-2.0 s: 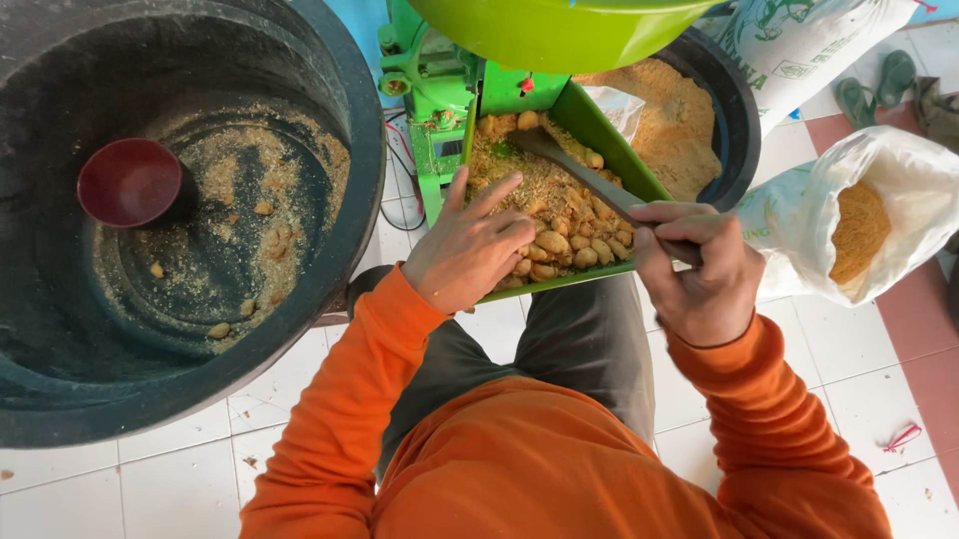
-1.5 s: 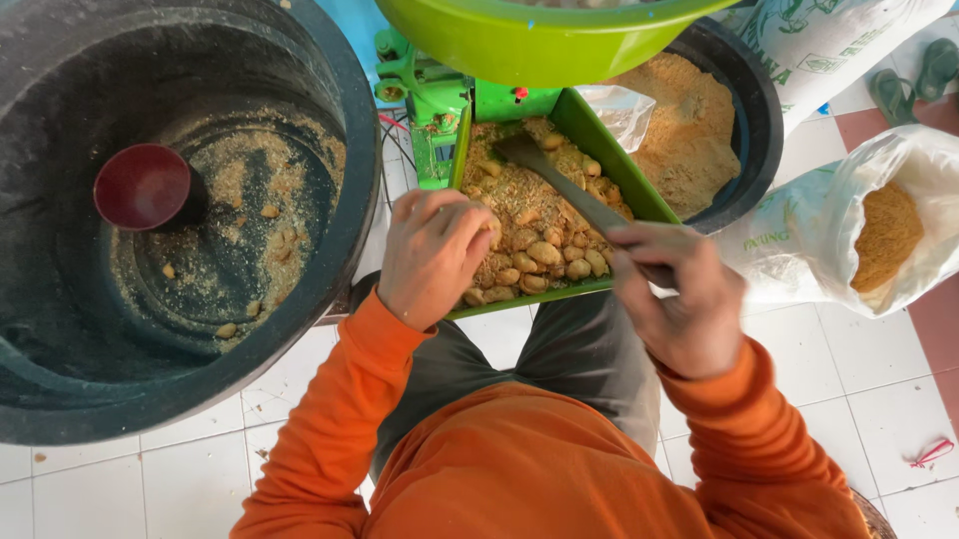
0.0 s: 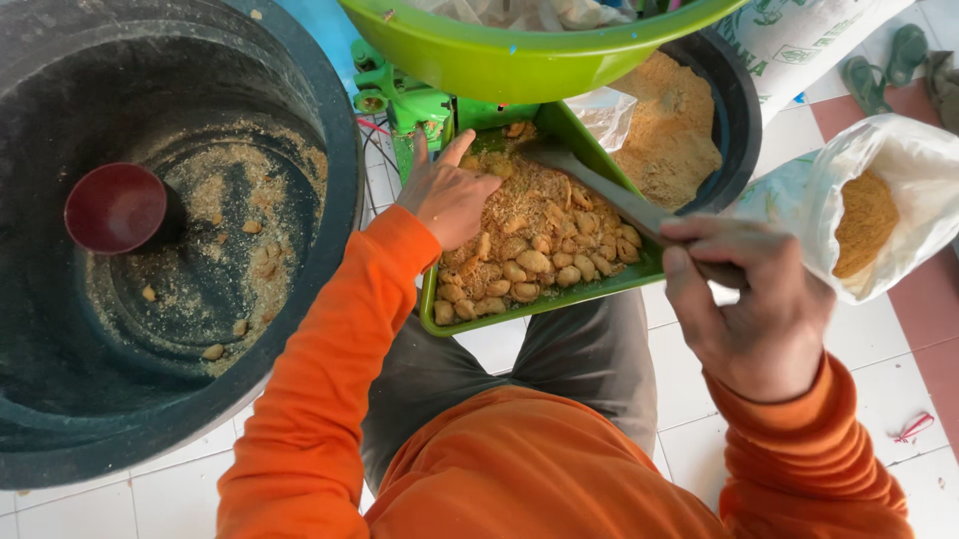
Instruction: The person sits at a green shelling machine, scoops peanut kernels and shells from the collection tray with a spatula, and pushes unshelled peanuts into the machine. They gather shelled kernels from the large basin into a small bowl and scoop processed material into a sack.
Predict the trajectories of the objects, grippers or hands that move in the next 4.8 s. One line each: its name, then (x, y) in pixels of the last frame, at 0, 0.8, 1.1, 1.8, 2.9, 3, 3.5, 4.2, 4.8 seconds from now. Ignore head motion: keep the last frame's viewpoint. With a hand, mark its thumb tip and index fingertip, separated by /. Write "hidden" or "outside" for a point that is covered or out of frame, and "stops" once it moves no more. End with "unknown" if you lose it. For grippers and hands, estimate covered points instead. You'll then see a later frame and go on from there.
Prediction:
long wooden spatula: (623, 202) (570, 189) (576, 220) (537, 202) (542, 214) (541, 196) (710, 232) (613, 227) (625, 202)
left hand: (463, 205)/(492, 186) (489, 256)/(489, 235) (490, 258)/(490, 241) (489, 259)/(488, 247) (489, 261)/(493, 245) (488, 262)/(493, 245) (515, 214)/(517, 198) (506, 230)/(506, 214) (501, 228)/(498, 220)
right hand: (655, 237)/(694, 233) (599, 256)/(614, 241) (637, 282)/(667, 277) (565, 262)/(578, 253) (581, 276)/(593, 269) (572, 254)/(582, 248) (765, 250)/(834, 229) (663, 265)/(699, 279) (676, 229)/(710, 246)

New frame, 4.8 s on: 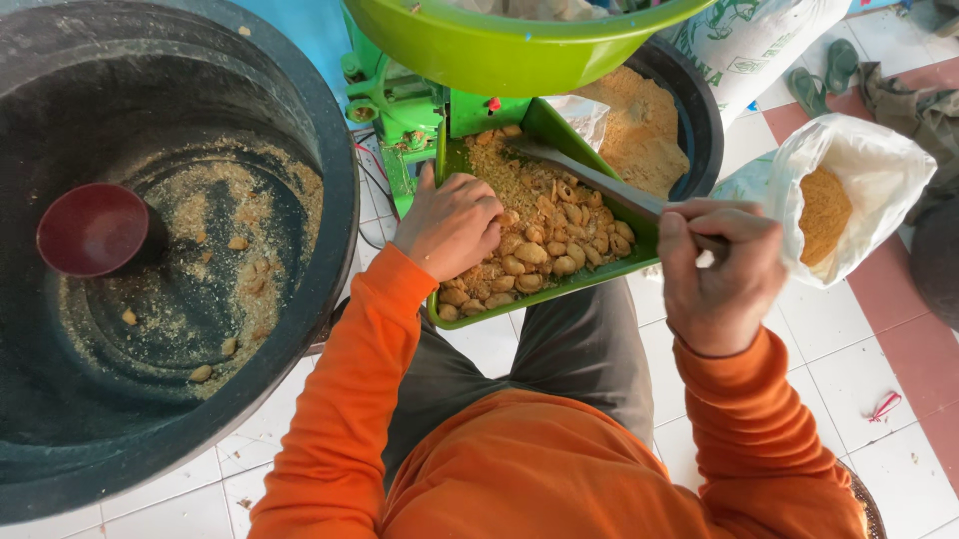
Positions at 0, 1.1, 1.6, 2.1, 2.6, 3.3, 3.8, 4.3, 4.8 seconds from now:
long wooden spatula: (617, 190) (599, 216) (557, 186) (612, 195) (579, 185) (585, 238) (535, 196) (579, 202) (603, 204)
left hand: (495, 228)/(491, 221) (473, 213)/(466, 209) (466, 227)/(465, 215) (457, 203)/(459, 209) (476, 244)/(477, 228) (479, 246)/(481, 235) (479, 246)/(482, 233) (477, 244)/(481, 236) (471, 230)/(466, 228)
right hand: (666, 212)/(700, 225) (655, 231)/(693, 231) (591, 228)/(607, 226) (656, 226)/(687, 221) (614, 226)/(632, 222) (636, 276)/(665, 269) (562, 248)/(578, 243) (619, 246)/(633, 240) (647, 246)/(685, 234)

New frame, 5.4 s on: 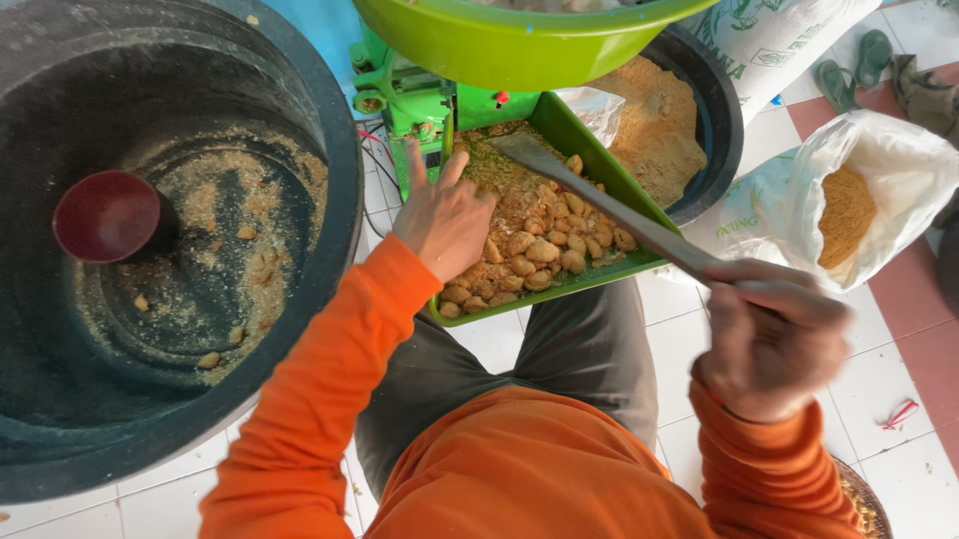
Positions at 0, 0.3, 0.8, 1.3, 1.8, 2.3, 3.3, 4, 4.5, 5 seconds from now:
long wooden spatula: (632, 222) (737, 232) (728, 237) (585, 188) (601, 211) (642, 211) (648, 240) (569, 232) (556, 185) (570, 188)
left hand: (473, 223)/(474, 219) (544, 178)/(546, 163) (545, 269)/(560, 259) (523, 290)/(525, 265) (526, 295)/(512, 278) (515, 244)/(516, 242) (505, 212)/(501, 207) (472, 214)/(479, 201) (301, 459)/(291, 433) (392, 341)/(394, 315)
right hand: (731, 287)/(765, 293) (911, 362)/(933, 358) (912, 344)/(931, 330) (635, 242)/(657, 239) (648, 257)/(673, 256) (702, 247)/(729, 252) (732, 293)/(765, 297) (620, 279)/(643, 271) (598, 241)/(609, 234) (603, 231)/(612, 226)

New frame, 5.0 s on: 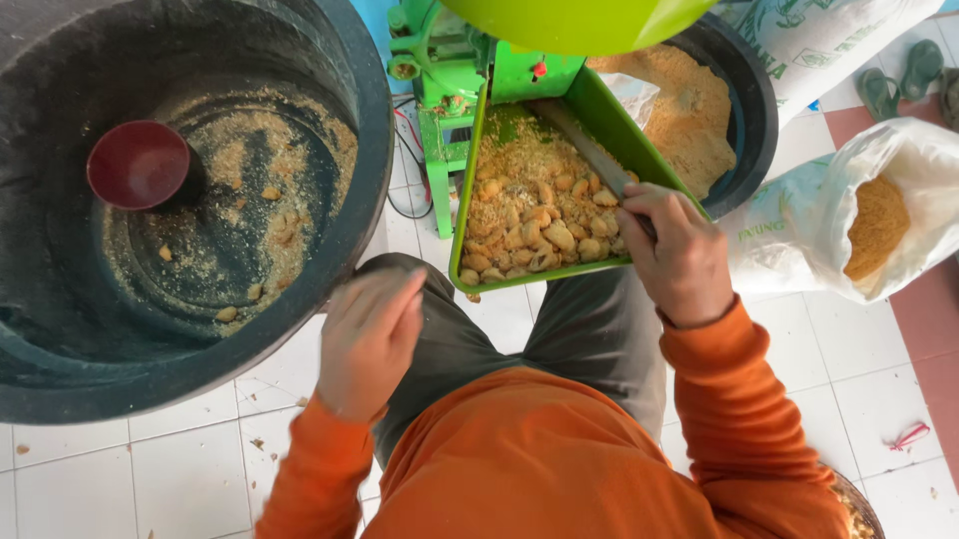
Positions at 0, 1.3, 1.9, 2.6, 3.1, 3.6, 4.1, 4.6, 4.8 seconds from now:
long wooden spatula: (602, 165) (585, 167) (582, 187) (735, 219) (636, 199) (648, 188) (702, 198) (597, 200) (575, 177)
left hand: (410, 305)/(414, 278) (499, 221)/(492, 207) (498, 225)/(493, 212) (487, 169)/(486, 177) (501, 181)/(496, 183) (503, 184)/(499, 183) (493, 159)/(500, 159) (498, 131)/(496, 119) (496, 137)/(498, 123)
right hand: (631, 212)/(641, 206) (607, 227)/(618, 218) (612, 248)/(625, 238) (821, 283)/(845, 275) (675, 241)/(695, 235) (682, 245)/(697, 238) (785, 269)/(806, 267) (629, 262)/(652, 254) (597, 239)/(610, 230)

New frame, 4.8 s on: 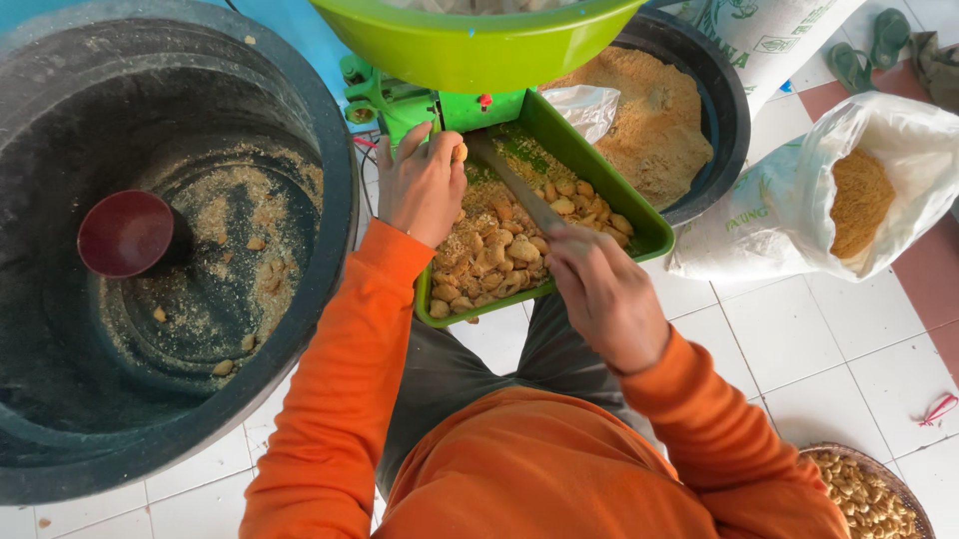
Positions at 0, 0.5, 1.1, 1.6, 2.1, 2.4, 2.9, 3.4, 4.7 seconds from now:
long wooden spatula: (527, 201) (699, 231) (592, 234) (533, 208) (536, 213) (537, 212) (550, 190) (621, 229) (603, 212)
left hand: (457, 167)/(456, 154) (453, 193)/(470, 174) (453, 218)/(453, 220) (450, 231)/(449, 233) (442, 228)/(451, 221) (440, 223)/(448, 222) (443, 221)/(445, 224) (439, 212)/(443, 219) (485, 220)/(474, 211)
right hand: (559, 258)/(568, 248) (774, 281)/(804, 265) (668, 268)/(696, 258) (575, 268)/(598, 262) (577, 265)/(603, 261) (569, 265)/(593, 258) (576, 244)/(592, 231) (689, 252)/(719, 245) (647, 256)/(670, 254)

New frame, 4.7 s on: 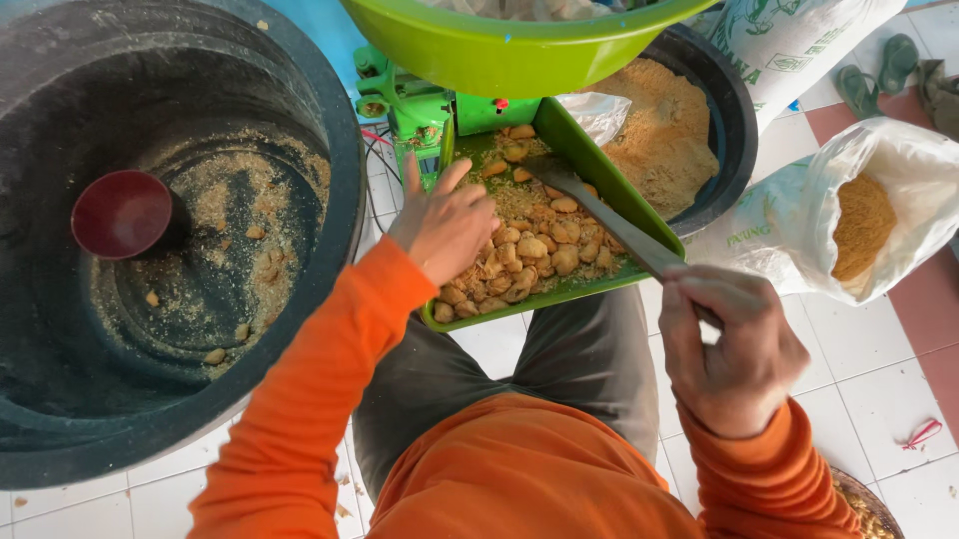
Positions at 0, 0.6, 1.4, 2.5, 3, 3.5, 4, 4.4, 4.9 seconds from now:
long wooden spatula: (617, 226) (586, 202) (643, 220) (639, 227) (597, 219) (555, 202) (554, 236) (536, 208) (606, 204)
left hand: (492, 224)/(481, 214) (488, 193)/(473, 195) (505, 231)/(504, 220) (502, 242)/(504, 232) (498, 241)/(501, 231) (497, 257)/(497, 234) (496, 290)/(491, 281) (495, 289)/(490, 272) (509, 285)/(509, 253)
right hand: (659, 273)/(684, 273) (606, 243)/(623, 237) (702, 240)/(728, 240) (690, 250)/(716, 246) (632, 253)/(656, 252) (575, 232)/(590, 226) (613, 265)/(636, 251) (564, 256)/(577, 250) (660, 246)/(679, 238)

